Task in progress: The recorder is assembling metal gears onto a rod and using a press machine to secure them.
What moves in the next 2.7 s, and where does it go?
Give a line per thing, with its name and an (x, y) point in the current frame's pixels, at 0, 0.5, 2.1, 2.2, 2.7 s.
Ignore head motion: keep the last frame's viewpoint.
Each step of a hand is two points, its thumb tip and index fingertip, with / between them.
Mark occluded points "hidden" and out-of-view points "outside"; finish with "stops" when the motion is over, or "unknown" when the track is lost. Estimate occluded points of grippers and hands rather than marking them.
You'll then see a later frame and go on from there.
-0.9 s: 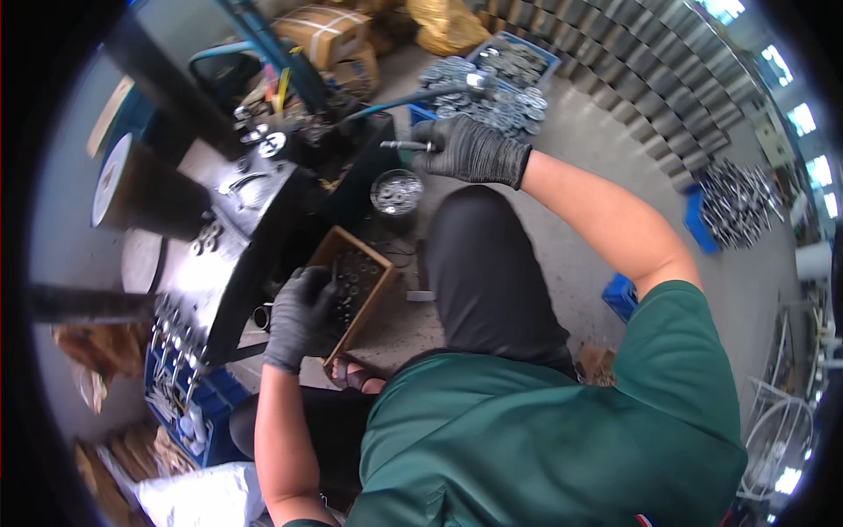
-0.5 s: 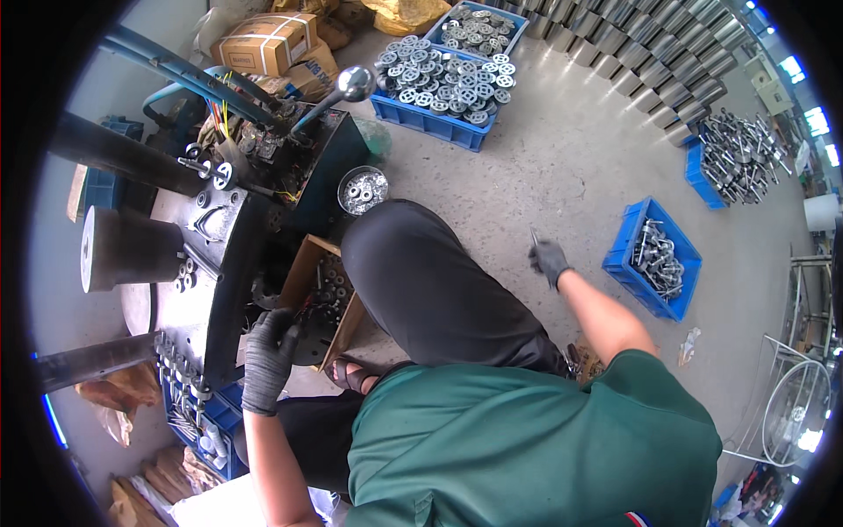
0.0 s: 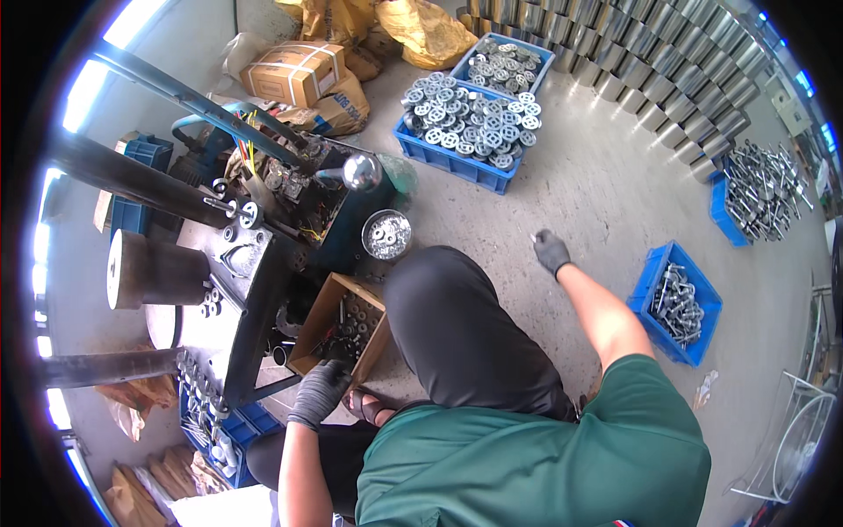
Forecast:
short metal rod: (535, 238) (540, 154) (550, 152) (561, 156) hidden
silver metal gear: hidden hidden (498, 153) (507, 154) (402, 202)
left hand: (348, 379)/(344, 369) (352, 367)/(349, 362) (357, 362)/(349, 356) (356, 361)/(350, 355) (359, 346)/(355, 330)
right hand: (536, 239)/(537, 236) (503, 141)/(503, 138) (491, 152)/(512, 145) (499, 153)/(521, 146) (390, 202)/(397, 195)

